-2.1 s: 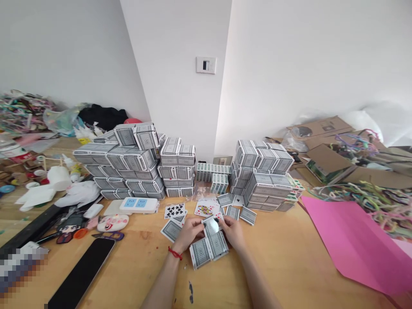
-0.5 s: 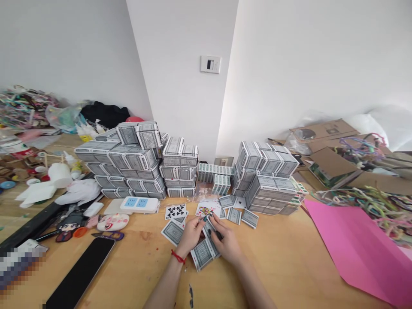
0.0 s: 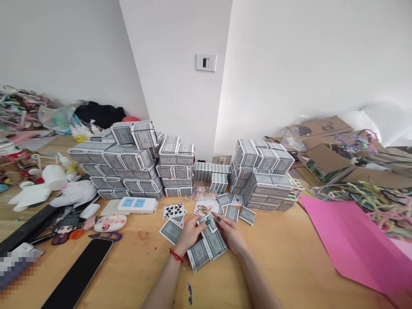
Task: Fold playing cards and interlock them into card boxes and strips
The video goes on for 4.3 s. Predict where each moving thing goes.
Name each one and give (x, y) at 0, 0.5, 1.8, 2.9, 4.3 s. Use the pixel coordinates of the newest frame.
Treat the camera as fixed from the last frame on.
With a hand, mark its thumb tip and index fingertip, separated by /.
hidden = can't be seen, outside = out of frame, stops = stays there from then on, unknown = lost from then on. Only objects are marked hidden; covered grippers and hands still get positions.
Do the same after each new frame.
right hand: (219, 221)/(212, 216) (214, 224)/(207, 227) (214, 225)/(208, 234) (215, 224)/(212, 233) (209, 231)/(207, 229)

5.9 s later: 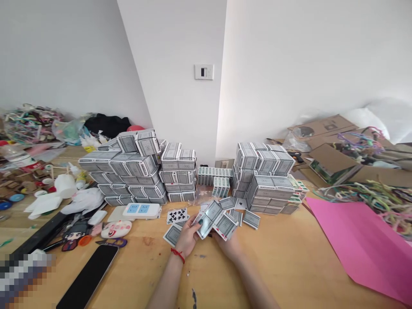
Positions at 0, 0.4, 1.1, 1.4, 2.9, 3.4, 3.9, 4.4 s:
interlocked folded playing card piece: (216, 220) (210, 214) (206, 213) (206, 212) (209, 215) stops
left hand: (202, 225)/(200, 213) (197, 221)/(195, 211) (195, 220)/(191, 211) (194, 219)/(192, 211) (199, 220)/(198, 211) (199, 220)/(198, 214) stops
right hand: (214, 231)/(213, 222) (217, 228)/(219, 228) (228, 221)/(225, 227) (220, 225)/(218, 226) (217, 229)/(215, 225) (218, 229)/(214, 227) (221, 225)/(222, 229) (222, 221)/(222, 224)

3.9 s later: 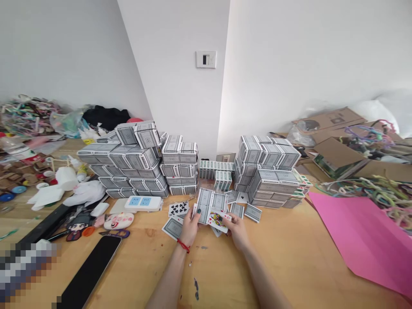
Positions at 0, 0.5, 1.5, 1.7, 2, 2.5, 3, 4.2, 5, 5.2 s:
left hand: (201, 213)/(201, 206) (202, 213)/(202, 208) (202, 213)/(202, 211) (205, 214)/(204, 209) (205, 213)/(203, 206) (206, 215)/(204, 207) (208, 216)/(202, 203) (209, 216)/(208, 209) (210, 217)/(209, 207) (209, 218)/(208, 206)

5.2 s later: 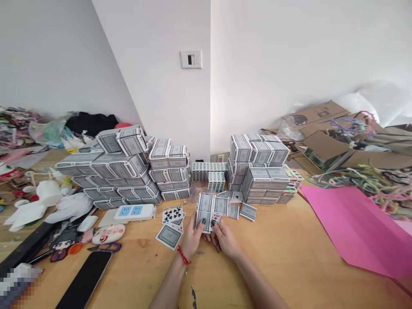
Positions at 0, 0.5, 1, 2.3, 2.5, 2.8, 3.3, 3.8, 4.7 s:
interlocked folded playing card piece: (211, 211) (211, 212) (212, 212) (202, 209) (201, 209) (199, 207) (208, 212) stops
right hand: (213, 223)/(213, 230) (213, 223)/(212, 230) (213, 223)/(212, 229) (204, 238)/(201, 219) (205, 238)/(203, 217) (213, 220)/(208, 223) (209, 228)/(201, 232) (205, 229)/(201, 236) (206, 228)/(204, 236)

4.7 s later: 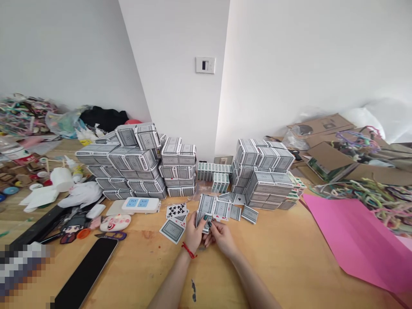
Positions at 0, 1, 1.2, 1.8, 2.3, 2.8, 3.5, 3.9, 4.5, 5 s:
interlocked folded playing card piece: (212, 211) (217, 216) (218, 219) (223, 234) (218, 228) (200, 209) (222, 233) (209, 242) (203, 276) (203, 276)
left hand: (206, 219)/(204, 216) (211, 221)/(210, 212) (211, 221)/(210, 211) (210, 221)/(210, 214) (209, 217)/(209, 211) (196, 209)/(195, 204) (205, 215)/(206, 214) (195, 215)/(195, 208) (188, 217)/(190, 212) (174, 215)/(173, 215)
right hand: (209, 224)/(207, 233) (213, 218)/(214, 227) (214, 218)/(214, 229) (214, 219)/(215, 231) (212, 221)/(212, 226) (211, 223)/(211, 220) (219, 222)/(215, 227) (255, 214)/(246, 213) (235, 214)/(236, 206) (233, 215)/(240, 206)

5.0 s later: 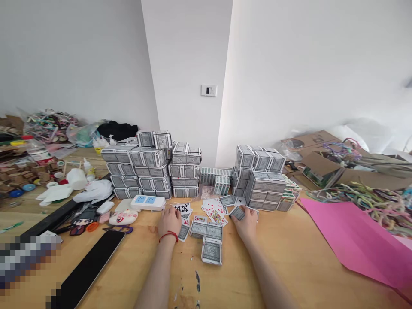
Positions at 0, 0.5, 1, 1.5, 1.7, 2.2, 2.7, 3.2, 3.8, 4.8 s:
black clubs playing card: (183, 209) (185, 209) (186, 210) (188, 211) (183, 208) (185, 204) (200, 209) (207, 210) (214, 213) (208, 210)
left hand: (178, 212)/(177, 214) (181, 210)/(181, 210) (185, 213)/(185, 207) (189, 214)/(185, 205) (184, 211)/(181, 204) (184, 208)/(182, 201) (200, 212)/(199, 209) (207, 215)/(206, 214) (212, 220)/(214, 212) (214, 220)/(213, 214)
right hand: (235, 215)/(241, 207) (246, 208)/(249, 207) (236, 211)/(239, 208) (231, 216)/(229, 211) (231, 215)/(229, 211) (220, 217)/(217, 227) (219, 217)/(215, 225) (227, 212)/(227, 212) (227, 213)/(232, 205) (222, 214)/(220, 217)

